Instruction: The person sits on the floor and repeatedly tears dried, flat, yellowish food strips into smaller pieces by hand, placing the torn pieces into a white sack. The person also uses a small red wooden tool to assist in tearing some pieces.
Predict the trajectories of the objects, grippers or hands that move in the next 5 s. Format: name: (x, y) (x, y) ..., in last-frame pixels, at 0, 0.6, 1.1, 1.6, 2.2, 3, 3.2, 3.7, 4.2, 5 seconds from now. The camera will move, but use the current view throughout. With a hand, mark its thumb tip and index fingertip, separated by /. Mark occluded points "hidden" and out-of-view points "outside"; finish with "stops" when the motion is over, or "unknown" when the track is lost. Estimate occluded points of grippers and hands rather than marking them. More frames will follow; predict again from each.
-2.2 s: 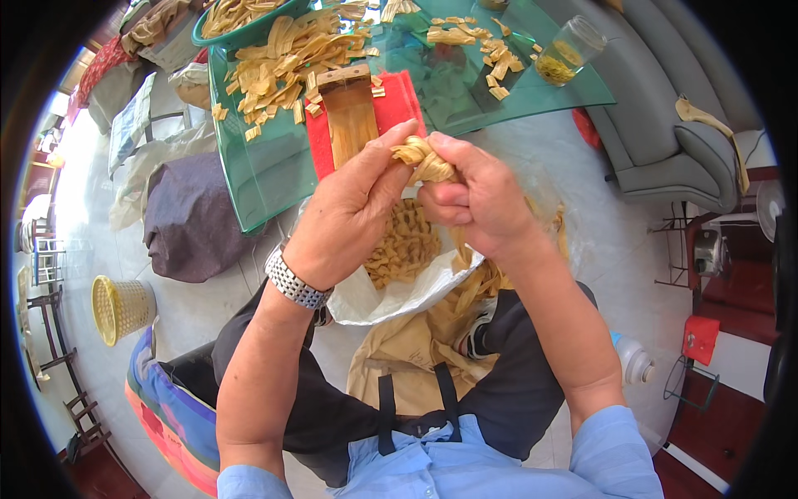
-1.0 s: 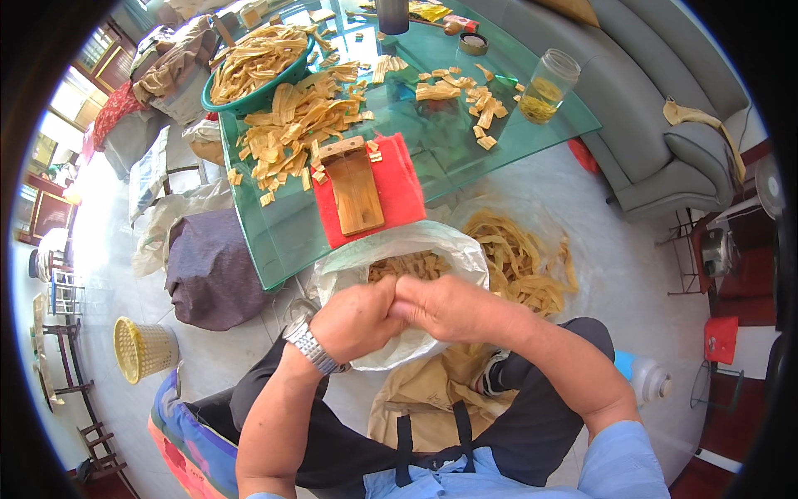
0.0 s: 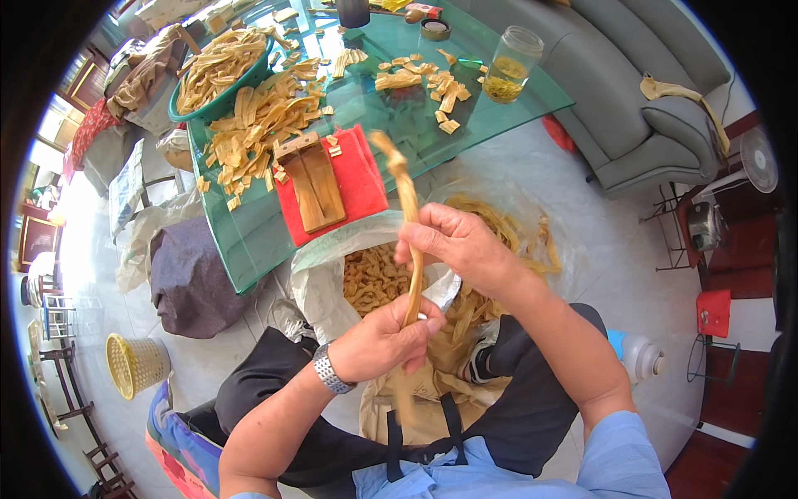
long dried tofu skin strip: (414, 256) (369, 332) (381, 270) (385, 289) (364, 265) (363, 257) (370, 266) (358, 245) (354, 259) (348, 284)
left hand: (435, 321)/(441, 323) (373, 241)/(389, 246) (397, 301)/(408, 310) (370, 277)/(373, 259) (349, 287)/(366, 233) (368, 272)/(360, 220) (365, 265)/(365, 232) (287, 242)/(294, 242) (387, 335)/(379, 324) (295, 295)/(304, 275)
right hand: (408, 227)/(403, 240) (383, 343)/(348, 339) (372, 276)/(371, 268) (394, 268)/(404, 293) (376, 269)/(368, 253) (383, 230)/(372, 252) (369, 246)/(361, 270) (396, 251)/(398, 264) (382, 333)/(392, 325) (412, 279)/(420, 310)

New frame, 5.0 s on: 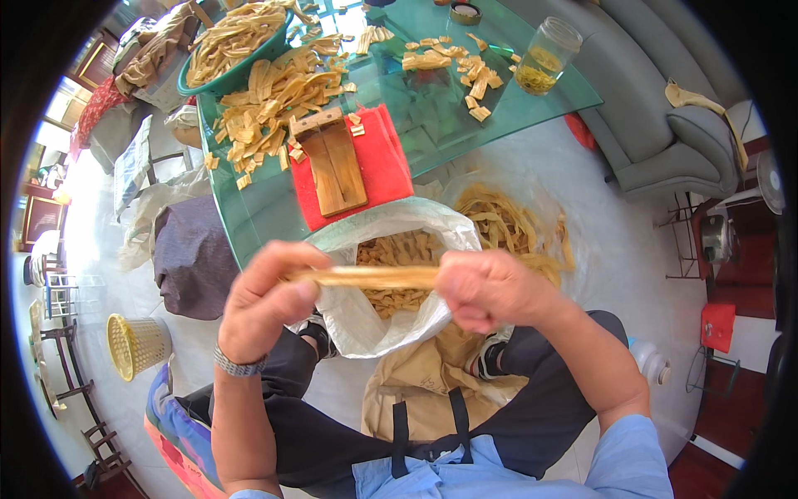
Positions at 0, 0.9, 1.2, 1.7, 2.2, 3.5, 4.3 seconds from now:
long dried tofu skin strip: (372, 277) (393, 265) (387, 250) (416, 253) (432, 309) (335, 168) (316, 196)
left hand: (311, 286)/(321, 264) (383, 270)/(404, 241) (385, 264)/(385, 242) (401, 289)/(421, 260) (394, 331)/(387, 323) (309, 171)/(316, 170) (292, 168)/(310, 155)
right hand: (444, 276)/(448, 308) (406, 261)/(396, 266) (409, 264)/(405, 245) (414, 257)/(416, 259) (467, 292)/(464, 300) (366, 172)/(361, 155) (357, 226)/(353, 191)

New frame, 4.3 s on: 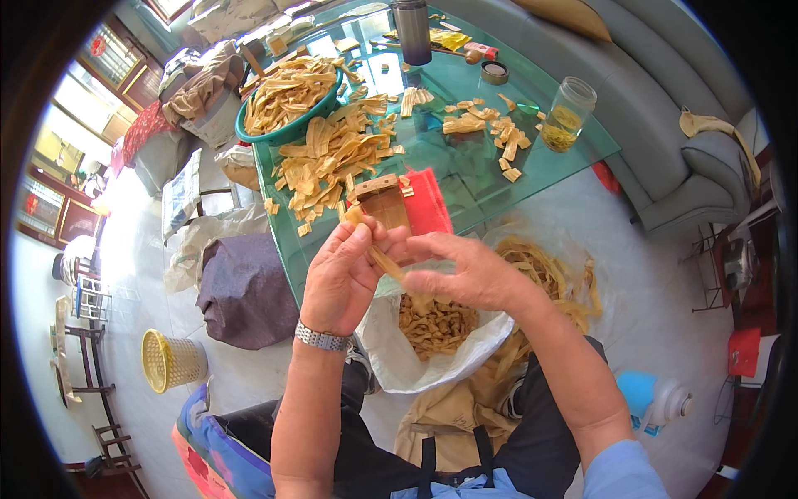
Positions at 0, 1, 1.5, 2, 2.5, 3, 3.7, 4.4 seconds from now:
long dried tofu skin strip: (377, 252) (377, 216) (405, 273) hidden hidden hidden hidden hidden
left hand: (358, 227)/(371, 217) (350, 206)/(342, 206) (385, 262)/(380, 255) (351, 261)/(356, 259) (306, 348)/(300, 341) (314, 360)/(308, 360) (271, 384)/(270, 388) (284, 373)/(280, 378)
right hand: (410, 278)/(405, 248) (407, 224)/(407, 205) (432, 283)/(436, 263) (515, 300)/(517, 286) (581, 300)/(586, 294) (584, 312)/(588, 306) (522, 307)/(530, 291) (557, 264)/(547, 266)

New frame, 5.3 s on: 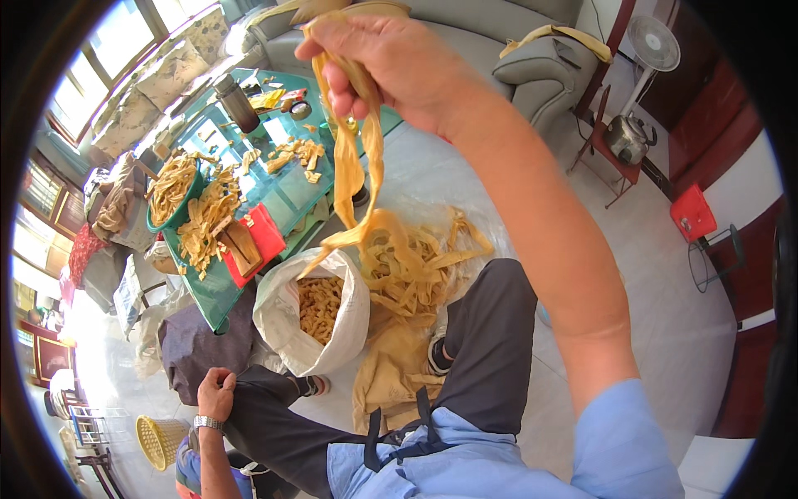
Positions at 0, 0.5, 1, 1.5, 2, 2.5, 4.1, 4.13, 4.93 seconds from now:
long dried tofu skin strip: (347, 156) (299, 163) (386, 168) (352, 255) (313, 351) (288, 308) (252, 257) (253, 256) (269, 263)
narrow dried tofu skin strip: (374, 162) (409, 173) (435, 183) hidden hidden hidden hidden hidden hidden
left hand: (230, 375)/(228, 375) (394, 223)/(370, 190) (338, 236)/(345, 248) (287, 324)/(301, 328) (303, 366)/(305, 362) (289, 317)/(287, 329) (255, 264)/(265, 268) (254, 263)/(264, 267) (268, 269)/(263, 263)

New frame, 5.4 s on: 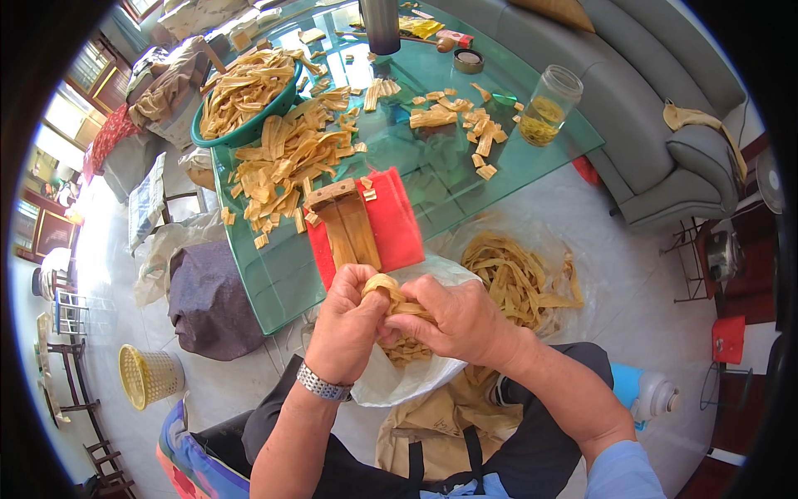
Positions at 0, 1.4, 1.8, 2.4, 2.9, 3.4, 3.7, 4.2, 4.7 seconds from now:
long dried tofu skin strip: (385, 292) (403, 344) (414, 351) (367, 294) (355, 235) (376, 241) (355, 270) (343, 321) (373, 243)
left hand: (383, 286)/(383, 280) (393, 312)/(409, 330) (424, 360)/(419, 381) (350, 310)/(347, 322) (333, 249)/(330, 237) (306, 248)/(327, 237) (319, 249)/(347, 245) (314, 253)/(338, 271) (333, 256)/(333, 249)
right hand: (393, 324)/(411, 294) (437, 350)/(434, 347) (433, 352)/(435, 344) (417, 292)/(394, 281) (398, 232)/(385, 220) (369, 251)/(370, 257) (349, 278)/(345, 293) (348, 334)/(368, 331) (370, 252)/(371, 253)

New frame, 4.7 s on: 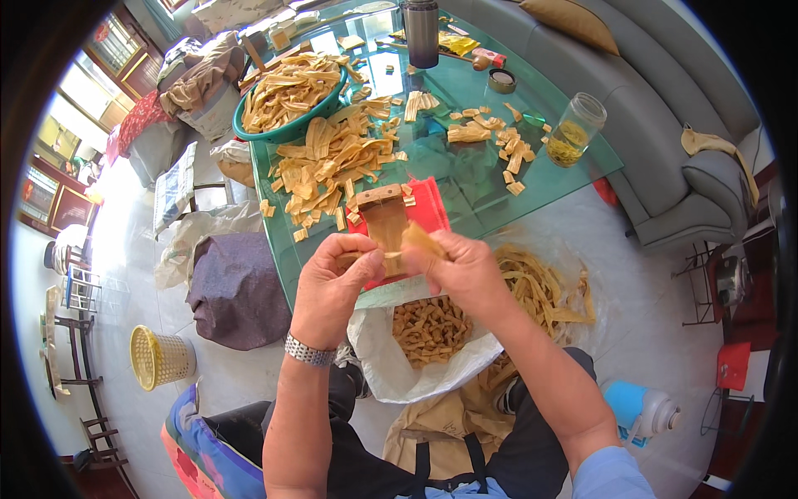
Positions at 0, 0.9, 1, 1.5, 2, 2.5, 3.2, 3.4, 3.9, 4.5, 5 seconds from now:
long dried tofu skin strip: (411, 245) (412, 220) (410, 222) (455, 189) (516, 226) (511, 180) (478, 178) (437, 208) (427, 269) (462, 363) (455, 355)
bunch of tofu skin offcuts: (469, 132) (469, 132) (469, 132) (469, 132) (469, 132) (469, 134) (405, 127) stops
left hand: (374, 253)/(374, 248) (369, 236)/(367, 232) (371, 239)/(369, 235) (390, 280)/(388, 275) (433, 308)/(441, 314) (453, 338)/(453, 335) (468, 328)/(472, 328) (418, 270)/(457, 289) (424, 271)/(452, 266) (453, 367)/(464, 368) (435, 375)/(442, 371)
right hand: (409, 253)/(408, 254) (402, 231)/(401, 226) (403, 232)/(403, 228) (440, 199)/(448, 206) (516, 176)/(505, 184) (486, 117)/(484, 120) (432, 135)/(432, 141) (415, 195)/(402, 184) (429, 359)/(408, 344) (480, 353)/(471, 344) (473, 357)/(466, 350)

